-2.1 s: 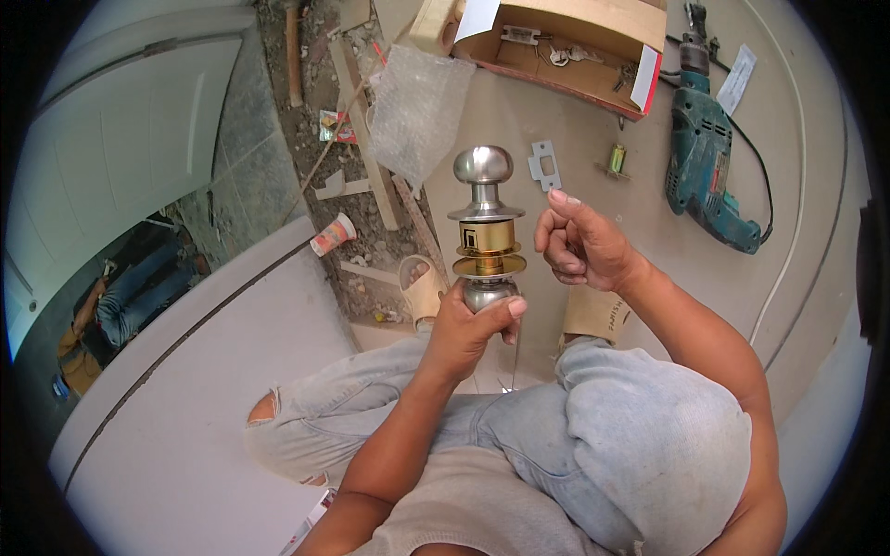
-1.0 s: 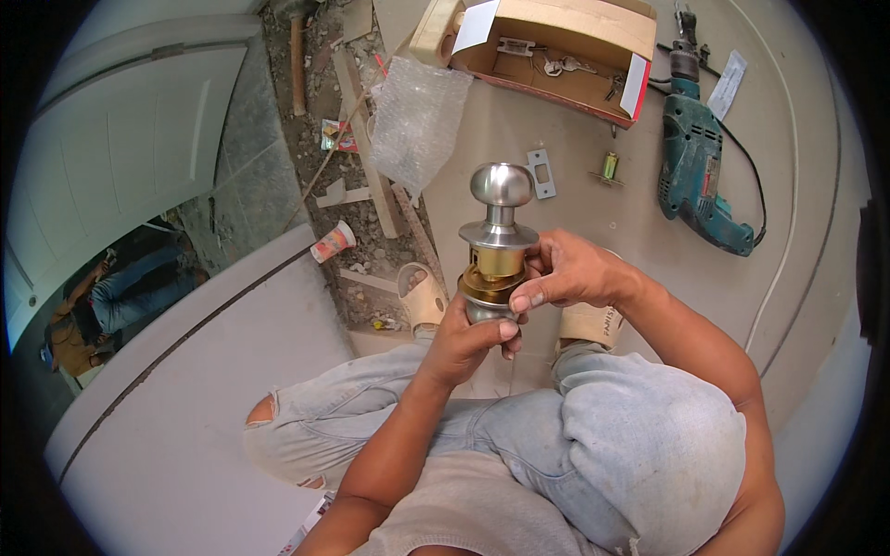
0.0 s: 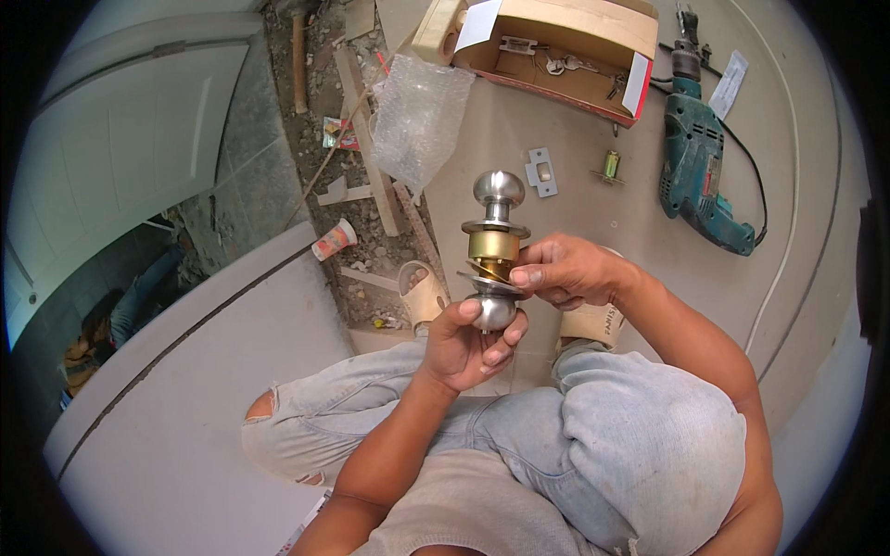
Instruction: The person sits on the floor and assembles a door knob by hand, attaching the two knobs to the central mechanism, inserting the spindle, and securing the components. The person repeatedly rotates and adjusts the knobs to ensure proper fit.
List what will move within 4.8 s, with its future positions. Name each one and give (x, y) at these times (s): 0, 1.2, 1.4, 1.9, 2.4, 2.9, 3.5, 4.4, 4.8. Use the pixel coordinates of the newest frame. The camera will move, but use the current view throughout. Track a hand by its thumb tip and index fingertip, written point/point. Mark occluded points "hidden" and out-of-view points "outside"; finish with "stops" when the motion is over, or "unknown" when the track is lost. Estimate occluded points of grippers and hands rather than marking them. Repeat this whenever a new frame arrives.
steel and brass door lock assembly: (494, 247) (464, 273) (464, 273) (462, 268) (476, 262) (501, 215) (357, 211) (357, 280) (383, 255)
round steel knob with push button: (492, 310) (471, 341) (471, 339) (454, 338) (466, 335) (460, 265) (340, 213) (302, 231) (324, 204)
left hand: (464, 299)/(522, 297) (427, 352)/(504, 331) (430, 349)/(504, 330) (397, 329)/(482, 346) (415, 324)/(504, 303) (483, 292)/(462, 257) (350, 260)/(331, 190) (307, 253)/(331, 218) (333, 225)/(353, 195)
right hand: (510, 273)/(502, 285) (502, 282)/(486, 290) (493, 285)/(475, 283) (488, 305)/(468, 298) (495, 295)/(483, 288) (538, 256)/(527, 203) (379, 274)/(381, 162) (330, 273)/(360, 195) (331, 228)/(370, 202)

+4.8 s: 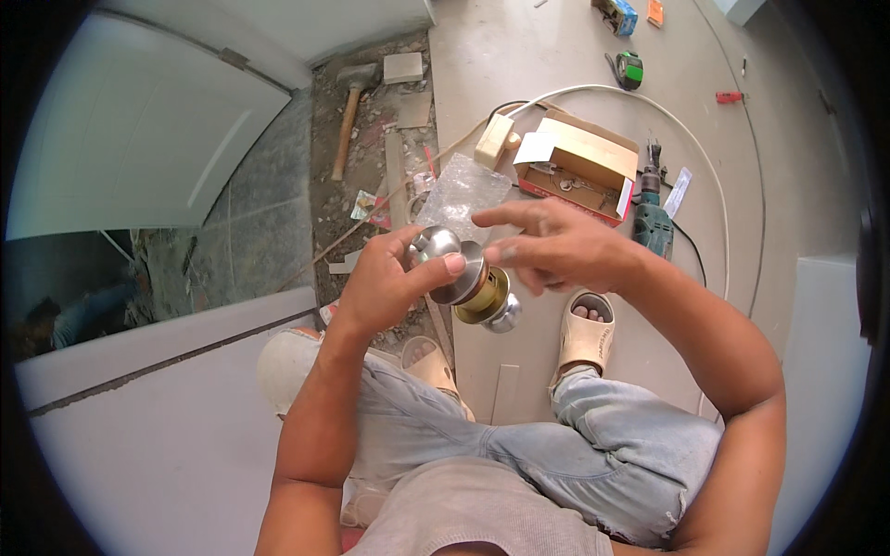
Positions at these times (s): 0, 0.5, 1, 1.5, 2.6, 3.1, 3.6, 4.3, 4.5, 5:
steel and brass door lock assembly: (481, 293) (477, 288) (473, 287) (472, 286) (568, 363) (584, 353) (587, 373) (603, 357) stops
round steel knob with push button: (435, 247) (428, 240) (422, 245) (425, 241) (579, 320) (587, 309) (593, 327) (595, 313) (590, 320) (598, 319)
left hand: (457, 261)/(450, 248) (444, 250)/(444, 237) (436, 253)/(439, 241) (439, 254)/(439, 239) (569, 300)/(593, 317) (572, 290)/(603, 311) (581, 305)/(603, 323) (582, 293)/(604, 302) stops
right hand: (489, 253)/(480, 252) (501, 212)/(496, 239) (496, 205)/(491, 232) (478, 217)/(486, 252) (615, 325)/(610, 325) (635, 305)/(629, 295) (649, 322)/(641, 319) (648, 319)/(641, 315) (649, 314)/(646, 310) (634, 322)/(638, 317)

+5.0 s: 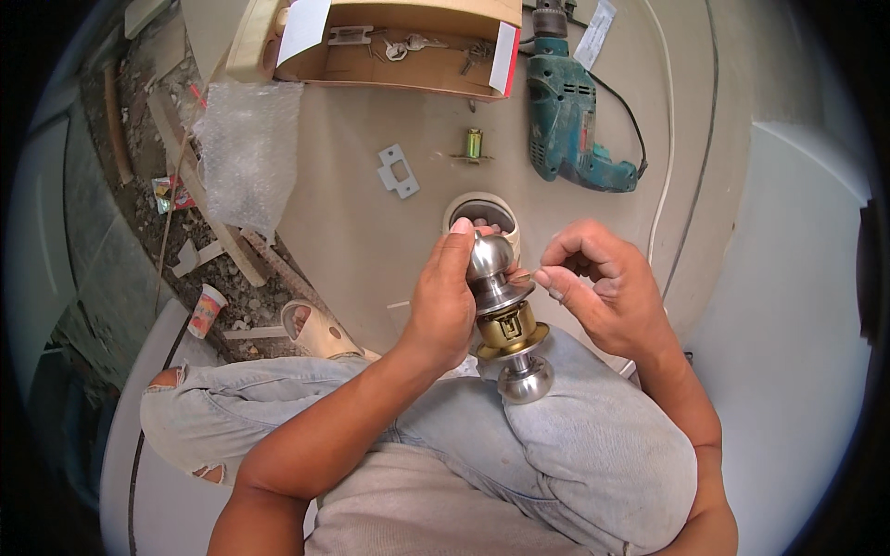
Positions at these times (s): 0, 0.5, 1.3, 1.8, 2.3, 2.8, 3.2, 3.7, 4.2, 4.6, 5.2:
steel and brass door lock assembly: (508, 325) (517, 320) (498, 342) (496, 341) (494, 335) (495, 330) (495, 325) stops
round steel knob with push button: (488, 256) (507, 246) (521, 275) (517, 272) (512, 264) (510, 258) (504, 254) stops
small brass release pin tool: (528, 275) (562, 246) hidden hidden (564, 230) (573, 244) (536, 274) (523, 275) stops
left hand: (456, 223)/(495, 232) (505, 258)/(526, 253) (529, 345)/(522, 304) (527, 340)/(519, 301) (526, 334)/(516, 291) (526, 327)/(517, 283) (523, 327)/(514, 283) (525, 325)/(510, 284) stops
right hand: (545, 275)/(552, 265) (579, 228)/(569, 232) (517, 274)/(507, 280) (510, 264)/(515, 279) (554, 243)/(538, 220) (584, 248)/(574, 223) (558, 268)/(548, 257) (536, 285)/(537, 269) stops

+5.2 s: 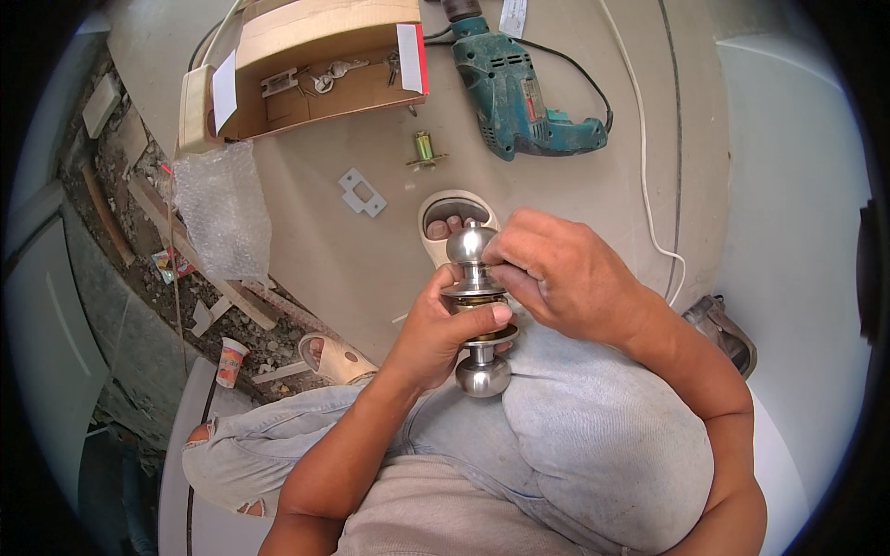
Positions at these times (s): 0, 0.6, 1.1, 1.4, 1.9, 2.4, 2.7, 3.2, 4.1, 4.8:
steel and brass door lock assembly: (480, 316) (478, 316) (473, 315) (468, 301) (464, 288) (465, 266) (464, 260) (462, 258) (452, 262) (451, 257)
round steel knob with push button: (473, 246) (473, 249) (469, 252) (470, 237) (467, 227) (463, 208) (468, 209) (465, 208) (458, 207) (460, 200)
left hand: (507, 306)/(490, 279) (507, 310)/(488, 281) (502, 307)/(475, 279) (484, 297)/(459, 265) (480, 290)/(459, 255) (486, 264)/(457, 225) (485, 264)/(447, 228) (482, 265)/(459, 228) (471, 269)/(453, 227) (464, 264)/(453, 223)
right hand: (506, 275)/(501, 259) (506, 283)/(504, 270) (496, 283)/(496, 271) (498, 268)/(492, 254) (491, 257)/(491, 248) (486, 238)/(485, 226) (486, 232)/(486, 221) (484, 229)/(482, 220) (475, 233)/(476, 223) (479, 218)/(479, 206)

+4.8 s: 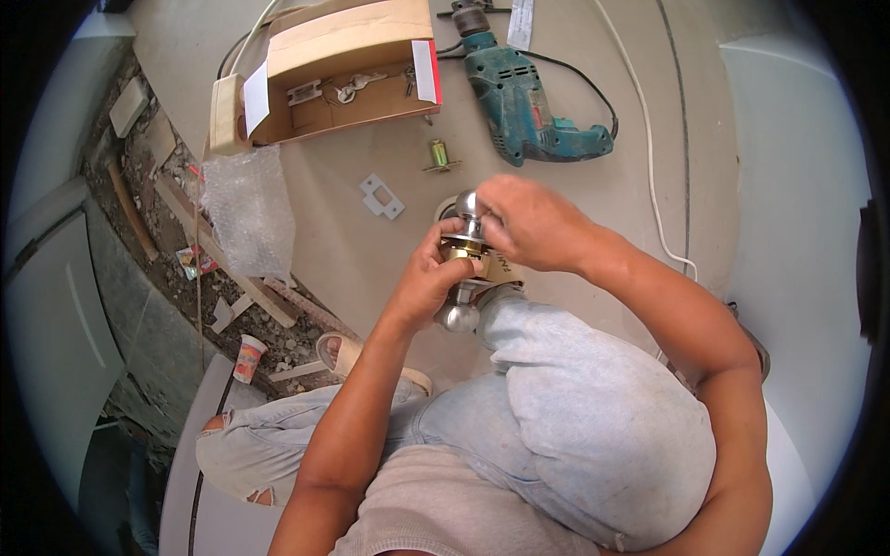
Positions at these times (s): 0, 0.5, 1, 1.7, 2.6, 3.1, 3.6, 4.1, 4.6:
steel and brass door lock assembly: (464, 259) (467, 272) (461, 275) (451, 290) (450, 293) (451, 295) (455, 283) (452, 282) (445, 281)
round steel knob with push button: (473, 204) (483, 211) (477, 215) (468, 227) (466, 231) (470, 231) (471, 217) stops
left hand: (476, 264)/(466, 227) (475, 278)/(471, 231) (471, 286)/(466, 237) (455, 298)/(453, 245) (450, 297)/(454, 253) (452, 301)/(458, 254) (459, 287)/(446, 233) (455, 283)/(463, 265) (451, 283)/(455, 265)
right hand: (490, 220)/(490, 209) (485, 190)/(487, 209) (454, 240)/(474, 219) (427, 213)/(465, 237) (430, 220)/(486, 242) (442, 223)/(463, 237) (442, 221)/(461, 219) (443, 229)/(453, 215) (441, 221)/(451, 215)

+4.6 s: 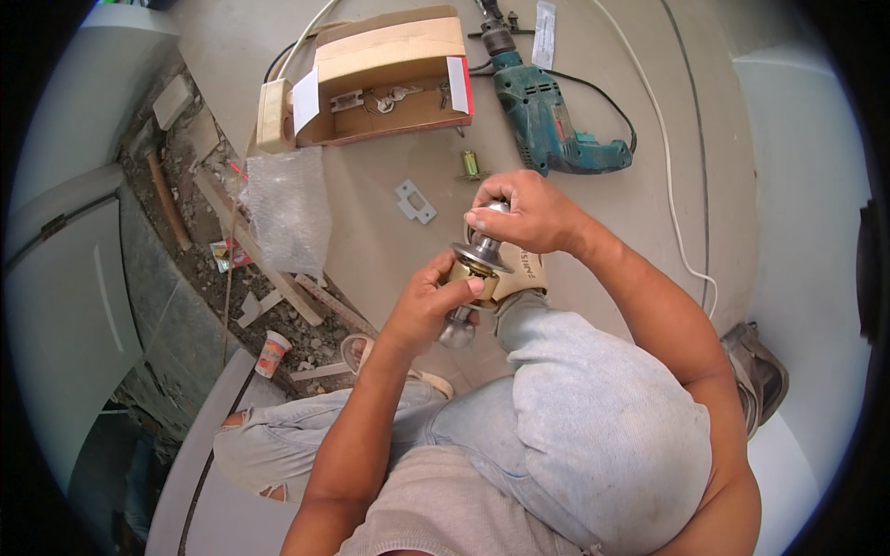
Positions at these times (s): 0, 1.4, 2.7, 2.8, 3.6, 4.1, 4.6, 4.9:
steel and brass door lock assembly: (474, 279) (432, 272) (393, 250) (399, 251) (415, 264) (413, 260) stops
round steel knob with push button: (496, 215) (500, 225) (505, 195) stops
left hand: (480, 280)/(484, 267) (440, 282)/(439, 241) (372, 251)/(401, 225) (379, 254)/(406, 227) (413, 277)/(424, 236) (411, 266)/(424, 232) stops
right hand: (473, 222)/(482, 220) (471, 238)/(484, 203) (513, 162)/(506, 148) (514, 168)/(509, 155) (471, 230)/(466, 195) (464, 225)/(468, 185) (460, 231)/(457, 190) (480, 215)/(483, 175)

